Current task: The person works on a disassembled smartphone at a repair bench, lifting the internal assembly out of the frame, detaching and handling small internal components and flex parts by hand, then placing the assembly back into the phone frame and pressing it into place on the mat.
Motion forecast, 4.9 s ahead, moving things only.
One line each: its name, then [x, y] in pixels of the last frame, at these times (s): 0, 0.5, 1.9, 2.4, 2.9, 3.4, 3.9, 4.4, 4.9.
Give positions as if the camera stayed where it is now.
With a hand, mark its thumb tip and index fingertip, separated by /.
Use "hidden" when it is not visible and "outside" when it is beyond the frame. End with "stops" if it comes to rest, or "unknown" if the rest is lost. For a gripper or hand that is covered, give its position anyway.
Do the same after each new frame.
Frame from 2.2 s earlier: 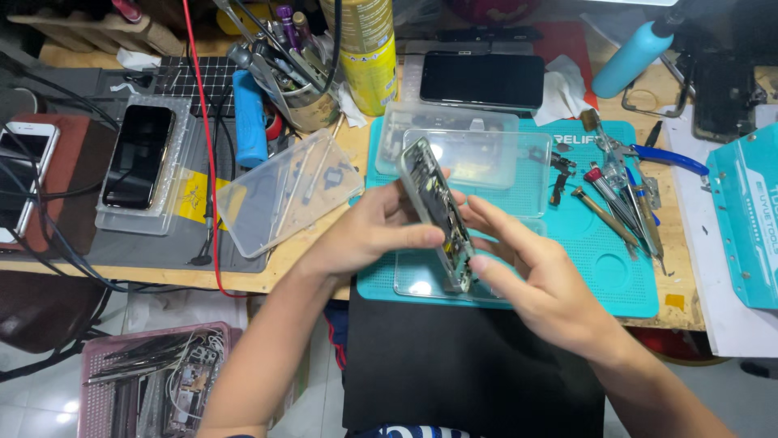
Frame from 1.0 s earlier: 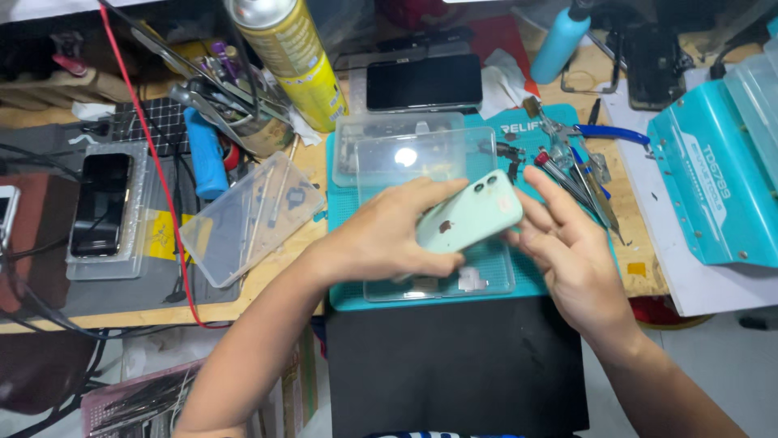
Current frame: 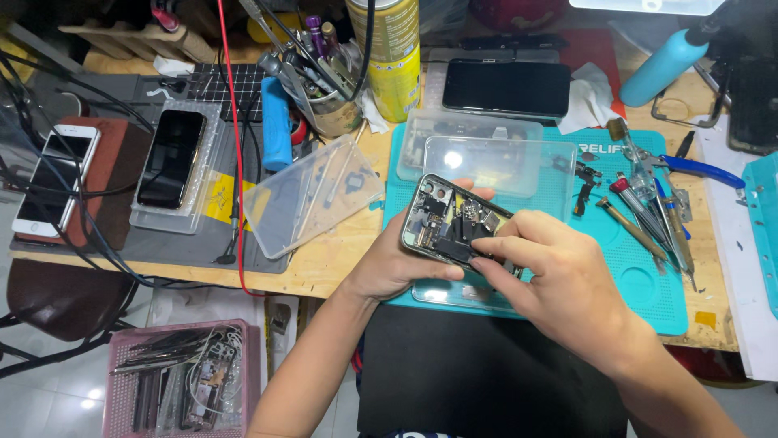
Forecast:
opened mint-green phone frame: [464, 226] [467, 237] [464, 234] [476, 236] [477, 240] [469, 233] [469, 248] [437, 212] [439, 211]
perforated metal shield plate: [475, 217] [475, 217] [475, 217] [475, 217] [475, 217] [475, 217] [477, 229] [547, 262] [521, 289]
left hand: [460, 278]/[468, 182] [463, 288]/[473, 190] [453, 280]/[454, 196] [461, 276]/[452, 198] [469, 276]/[454, 194] [465, 277]/[447, 196] [471, 289]/[459, 201] [430, 251]/[418, 164] [398, 192]/[444, 186]
right hand: [479, 267]/[478, 246] [479, 277]/[485, 259] [461, 281]/[474, 267] [460, 273]/[475, 244] [468, 265]/[476, 253] [496, 245]/[498, 220] [472, 241]/[488, 222] [551, 275]/[555, 258] [510, 256]/[511, 229]

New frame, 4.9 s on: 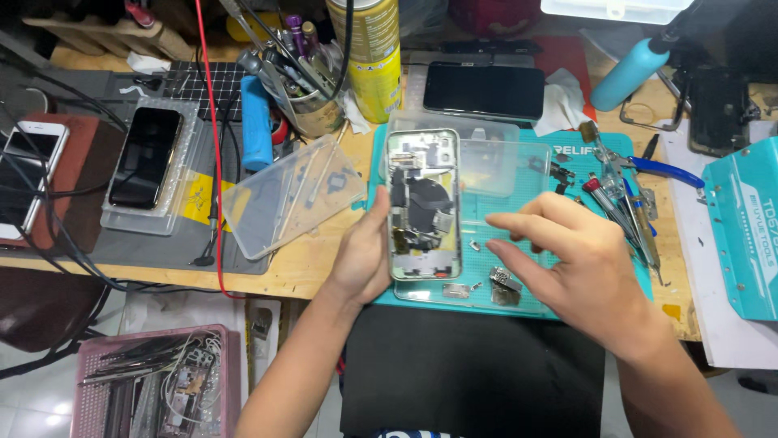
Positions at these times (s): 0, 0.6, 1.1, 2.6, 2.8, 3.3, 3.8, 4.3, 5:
opened mint-green phone frame: [424, 204] [450, 216] [441, 211] [460, 220] [453, 216] [452, 213] [434, 201] [448, 210] [453, 216]
small metal bracket: hidden [465, 235] [490, 231] hidden hidden hidden hidden hidden hidden
flex part with yellow tape: hidden [432, 248] [432, 248] [451, 255] [455, 251] [444, 275] [502, 255] stops
small black phone component: hidden hidden hidden hidden hidden hidden [441, 232] [457, 243] [469, 252]
left hand: [383, 186]/[429, 180] [412, 202]/[459, 207] [401, 194]/[461, 191] [436, 229]/[461, 187] [431, 225]/[452, 185] [423, 210]/[448, 178] [408, 192]/[443, 168] [415, 199]/[457, 180] [425, 203]/[458, 186]
right hand: [493, 248]/[495, 222] [469, 243]/[477, 233] [495, 242]/[501, 225] [472, 263]/[478, 247] [470, 258]/[481, 247] [463, 271]/[455, 256] [525, 270]/[526, 261] [467, 256]/[471, 235] [467, 264]/[471, 245]

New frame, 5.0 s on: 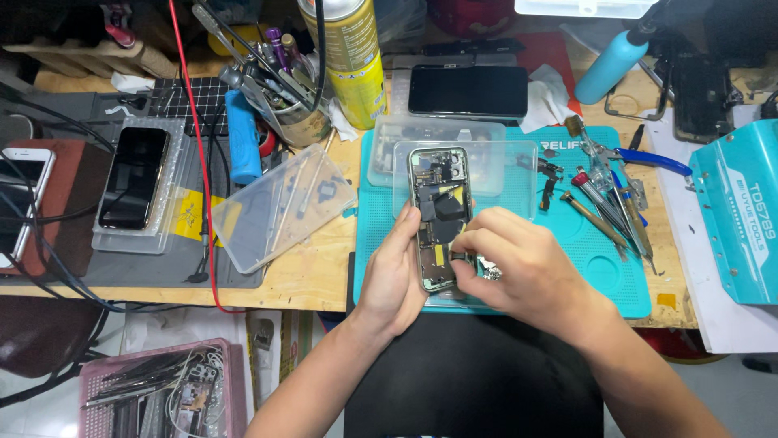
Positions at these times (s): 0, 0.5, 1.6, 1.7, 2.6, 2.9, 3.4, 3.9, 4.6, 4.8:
opened mint-green phone frame: [441, 219] [433, 211] [448, 225] [454, 227] [456, 241] [455, 240] [461, 242] [455, 236] [436, 210] [441, 213]
small black phone component: [459, 254] [490, 259] hidden hidden hidden hidden hidden hidden hidden hidden
left hand: [412, 208]/[444, 189] [398, 198]/[448, 181] [411, 216]/[444, 193] [417, 216]/[449, 194] [425, 221]/[463, 204] [432, 233]/[461, 205] [446, 247]/[464, 208] [436, 239]/[456, 204] [418, 219]/[437, 177] [422, 223]/[439, 182]
right hand: [458, 267]/[460, 248] [499, 269]/[498, 246] [469, 231]/[470, 211] [467, 229]/[468, 204] [483, 214]/[487, 201] [488, 228]/[492, 216] [477, 226]/[479, 213] [470, 226]/[480, 218] [493, 262]/[504, 255] [479, 230]/[481, 216]

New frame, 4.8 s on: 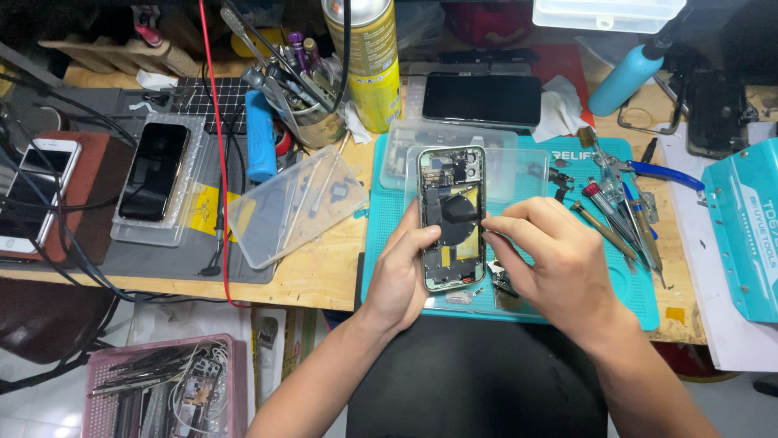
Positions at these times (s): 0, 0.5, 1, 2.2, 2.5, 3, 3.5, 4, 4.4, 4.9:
opened mint-green phone frame: [451, 219] [461, 225] [451, 224] [465, 219] [425, 196] [435, 195] [468, 221] [486, 208] [491, 218] [500, 224]
left hand: [432, 227]/[451, 188] [441, 235]/[459, 189] [432, 229]/[453, 193] [454, 227]/[471, 188] [402, 188]/[431, 164] [424, 181]/[442, 168] [449, 233]/[464, 173] [463, 238]/[471, 160] [469, 247]/[478, 170] [490, 275]/[458, 164]
right hand: [489, 237]/[491, 223] [485, 238]/[492, 232] [489, 229]/[488, 216] [469, 252]/[480, 244] [501, 267]/[510, 261] [510, 247]/[514, 243] [511, 232]/[514, 222] [536, 221]/[537, 204] [506, 219]/[507, 183] [492, 248]/[537, 166]

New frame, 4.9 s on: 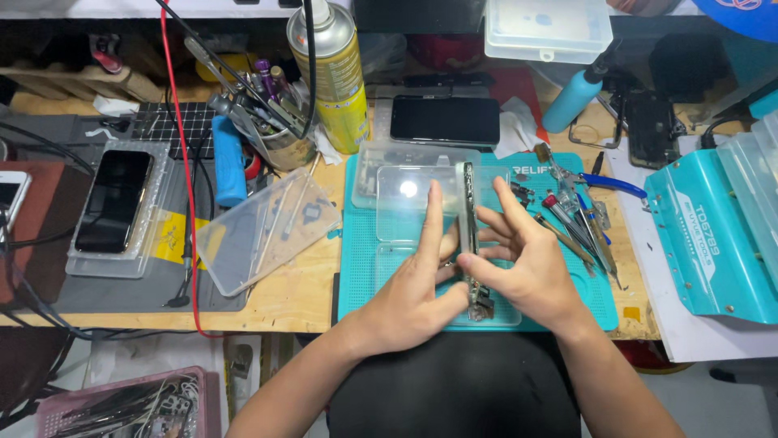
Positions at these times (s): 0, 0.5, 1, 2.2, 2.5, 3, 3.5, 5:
opened mint-green phone frame: [469, 237] [484, 234] [475, 238] [459, 227] [452, 232] [446, 254] [440, 298] [466, 272]
left hand: [462, 287]/[426, 182] [474, 260]/[477, 232] [478, 254]/[478, 238] [454, 242]/[465, 216] [434, 247]/[446, 210] [425, 262]/[433, 203] [431, 286]/[466, 251] [451, 275]/[462, 225]
right hand: [464, 260]/[501, 180] [518, 244]/[470, 206] [498, 250]/[463, 208] [461, 258]/[508, 170] [486, 243]/[488, 187] [484, 232]/[488, 200] [488, 269]/[472, 252] [545, 284]/[539, 310]

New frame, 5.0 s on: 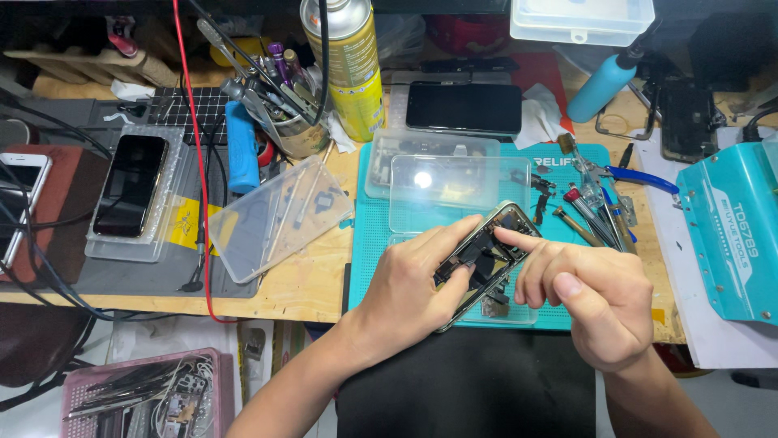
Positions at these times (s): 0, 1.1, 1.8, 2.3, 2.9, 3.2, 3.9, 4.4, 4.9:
left hand: [467, 266]/[480, 215] [461, 242]/[470, 211] [450, 232]/[477, 207] [456, 246]/[473, 212] [461, 262]/[473, 216] [469, 249]/[480, 225] [479, 263]/[478, 221] stops
right hand: [567, 280]/[559, 306] [499, 242]/[507, 232] [497, 226]/[510, 217] [499, 227]/[516, 213] [503, 244]/[531, 182] [503, 246]/[520, 189] [608, 273]/[588, 288] [531, 299]/[539, 322] [510, 305]/[513, 316]

